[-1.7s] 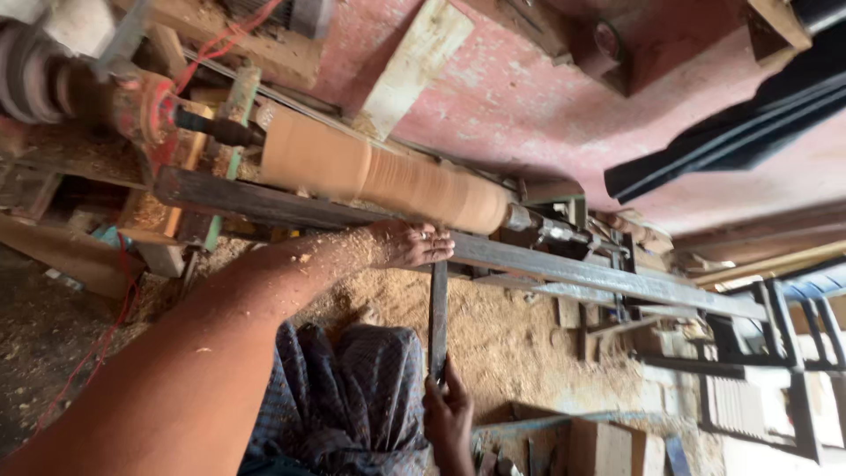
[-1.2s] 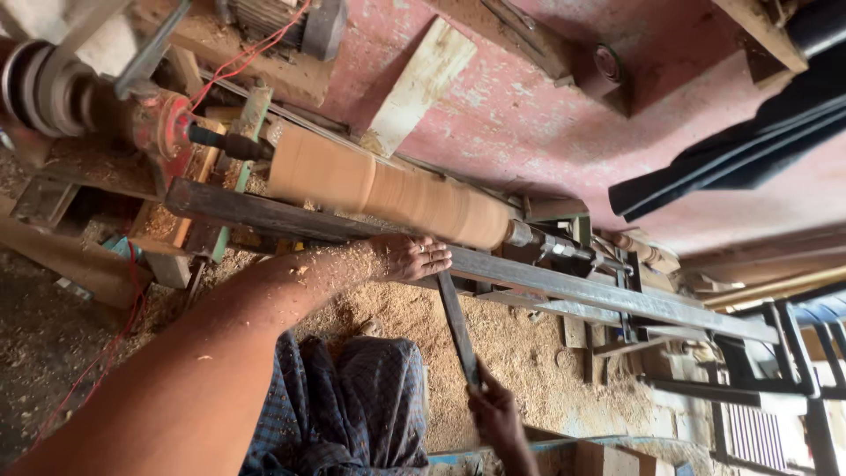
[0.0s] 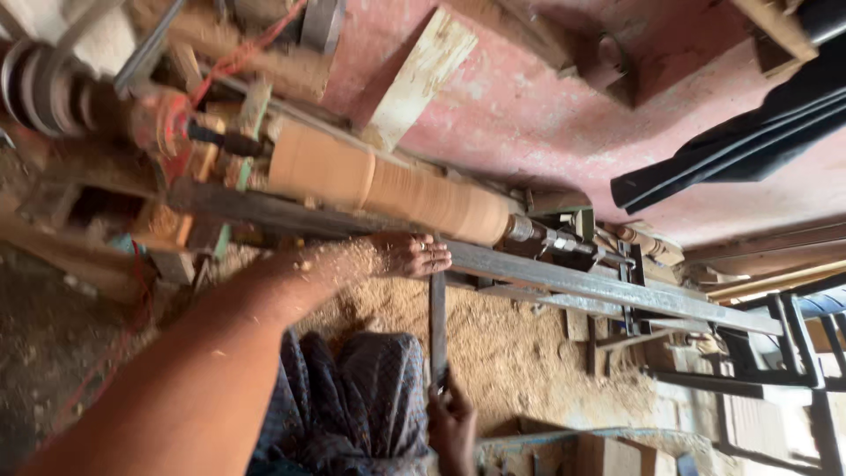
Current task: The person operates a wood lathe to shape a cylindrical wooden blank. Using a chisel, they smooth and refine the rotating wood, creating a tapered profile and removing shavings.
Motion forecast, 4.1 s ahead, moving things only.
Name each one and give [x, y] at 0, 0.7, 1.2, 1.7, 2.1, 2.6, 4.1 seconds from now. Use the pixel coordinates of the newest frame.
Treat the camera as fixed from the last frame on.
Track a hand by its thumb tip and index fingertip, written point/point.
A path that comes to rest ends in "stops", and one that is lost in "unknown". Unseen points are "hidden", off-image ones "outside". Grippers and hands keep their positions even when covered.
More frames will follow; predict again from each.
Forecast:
long flat metal chisel: [438, 321] [439, 311] [410, 311] [445, 309] [419, 313] [423, 312] [445, 323]
left hand: [430, 267]/[452, 261] [412, 244]/[441, 249] [411, 243]/[444, 249] [414, 250]/[438, 244] [402, 257]/[429, 256] [404, 250]/[426, 253] [431, 264]/[459, 261]
right hand: [431, 393]/[443, 367] [444, 378]/[452, 349] [378, 372]/[400, 351] [455, 372]/[461, 345] [406, 382]/[426, 357] [422, 382]/[435, 355] [430, 391]/[444, 370]

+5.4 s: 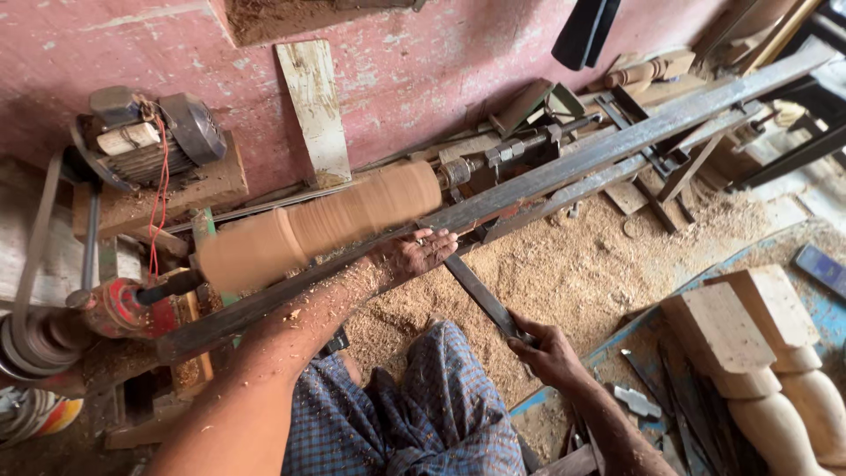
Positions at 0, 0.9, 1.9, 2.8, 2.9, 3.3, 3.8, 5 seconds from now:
long flat metal chisel: [477, 288] [463, 288] [472, 286] [466, 285] [466, 286] [465, 285] [493, 278] [459, 284]
left hand: [433, 257]/[453, 243] [424, 222]/[448, 220] [422, 221]/[447, 211] [422, 217]/[441, 217] [424, 220]/[446, 215] [426, 221]/[439, 215] [424, 216]/[444, 214] [422, 215]/[441, 211]
right hand: [510, 342]/[510, 312] [484, 358]/[493, 329] [484, 358]/[493, 329] [480, 354]/[490, 326] [475, 355]/[484, 327] [476, 356]/[485, 328] [535, 329]/[531, 302] [461, 352]/[474, 324]

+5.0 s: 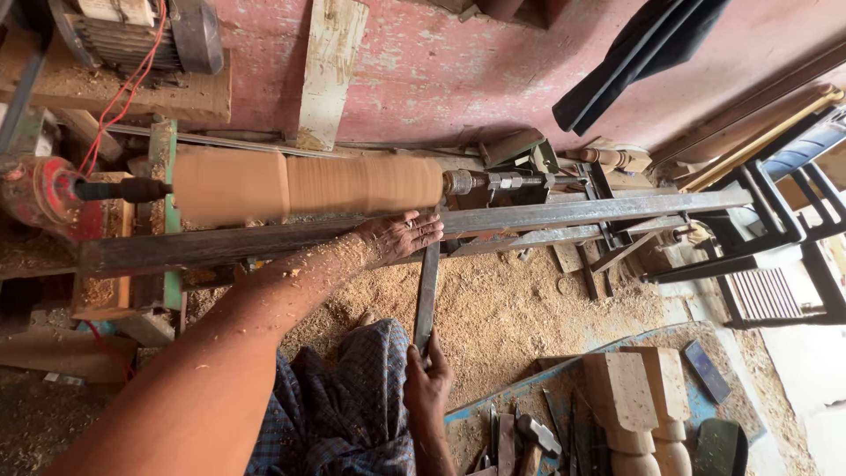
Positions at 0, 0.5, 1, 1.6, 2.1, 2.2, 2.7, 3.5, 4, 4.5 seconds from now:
long flat metal chisel: [427, 287] [452, 293] [454, 286] [420, 287] [437, 279] [429, 279] [399, 291] [415, 291] [424, 295] [443, 279]
left hand: [413, 211]/[429, 213] [402, 219]/[430, 227] [411, 245]/[435, 240] [394, 242]/[418, 237] [390, 245]/[412, 232] [388, 244]/[410, 231] [382, 244]/[406, 234] [389, 244]/[412, 232] [395, 244]/[420, 239] [398, 238]/[421, 233]
right hand: [410, 352]/[429, 329] [465, 359]/[472, 334] [478, 344]/[480, 317] [421, 350]/[434, 327] [464, 331]/[463, 306] [454, 339]/[455, 314] [395, 355]/[412, 333] [424, 353]/[433, 330] [433, 354]/[442, 330] [472, 335]/[472, 312]

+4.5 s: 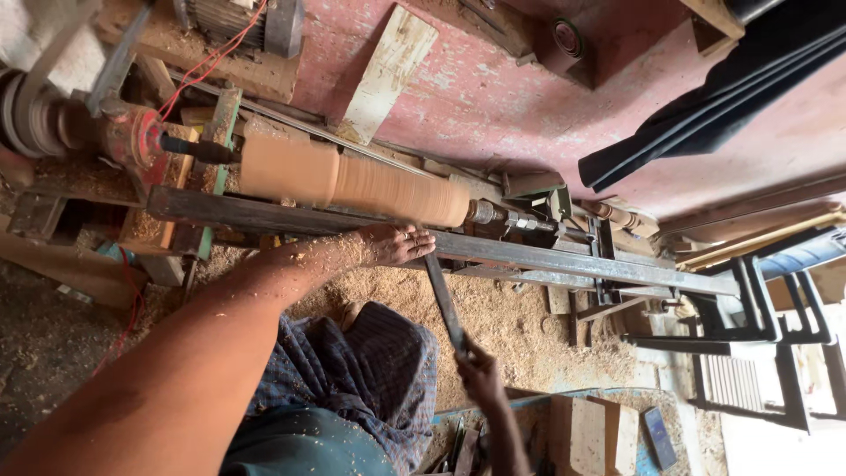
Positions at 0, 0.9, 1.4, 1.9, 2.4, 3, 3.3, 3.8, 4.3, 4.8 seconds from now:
long flat metal chisel: [442, 294] [430, 294] [423, 296] [410, 288] [438, 290] [406, 284] [427, 287] [434, 286] [416, 282] [428, 289]
left hand: [410, 243]/[433, 246] [406, 244]/[430, 245] [405, 239]/[432, 242] [403, 236]/[432, 243] [404, 242]/[429, 240] [403, 236]/[429, 235] [406, 243]/[431, 238] [409, 235]/[425, 229] stops
right hand: [456, 353]/[460, 331] [437, 359]/[445, 341] [416, 357]/[428, 336] [385, 347]/[405, 331] [453, 348]/[454, 326] [390, 346]/[411, 324] [424, 354]/[436, 330] [446, 350]/[451, 326] [404, 346]/[419, 323] [436, 350]/[443, 326]

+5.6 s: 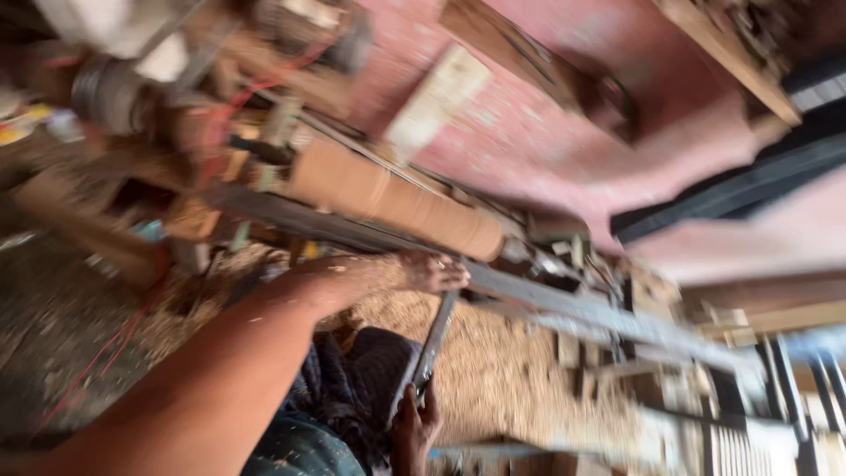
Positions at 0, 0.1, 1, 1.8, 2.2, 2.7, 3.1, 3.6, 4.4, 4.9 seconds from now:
long flat metal chisel: [435, 333] [430, 330] [435, 326] [447, 333] [437, 327] [419, 312] [439, 322] [445, 329] [466, 336] [449, 332]
left hand: [451, 278]/[466, 275] [437, 270]/[459, 273] [422, 268]/[454, 272] [419, 271]/[449, 272] [418, 270]/[448, 272] [421, 268]/[448, 265] [429, 271]/[459, 282] [436, 275]/[464, 285] [442, 281]/[468, 284] [439, 276]/[465, 278]
right hand: [409, 386]/[428, 369] [399, 390]/[416, 376] [417, 392]/[432, 373] [446, 392]/[452, 369] [431, 394]/[438, 373] [388, 370]/[411, 358] [421, 387]/[432, 370] [429, 397]/[445, 378] [468, 402]/[476, 376] [433, 398]/[445, 378]

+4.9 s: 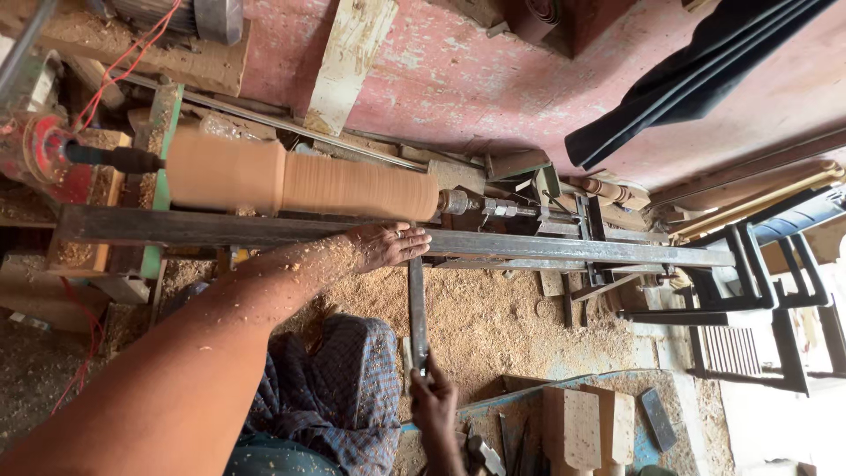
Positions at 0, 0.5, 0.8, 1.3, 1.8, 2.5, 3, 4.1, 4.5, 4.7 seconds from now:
left hand: [395, 247]/[423, 242] [397, 243]/[429, 242] [410, 256]/[433, 248] [405, 251]/[429, 248] [412, 253]/[436, 249] [402, 245]/[419, 234] [402, 242]/[431, 239] [395, 244]/[424, 246] [395, 251]/[420, 248] [394, 252]/[418, 252]
right hand: [412, 372]/[423, 350] [376, 367]/[398, 347] [433, 373]/[443, 348] [388, 369]/[407, 346] [410, 380]/[423, 357] [432, 374]/[440, 351] [426, 379]/[434, 356] [396, 372]/[415, 348] [422, 376]/[432, 354] [447, 372]/[452, 348]

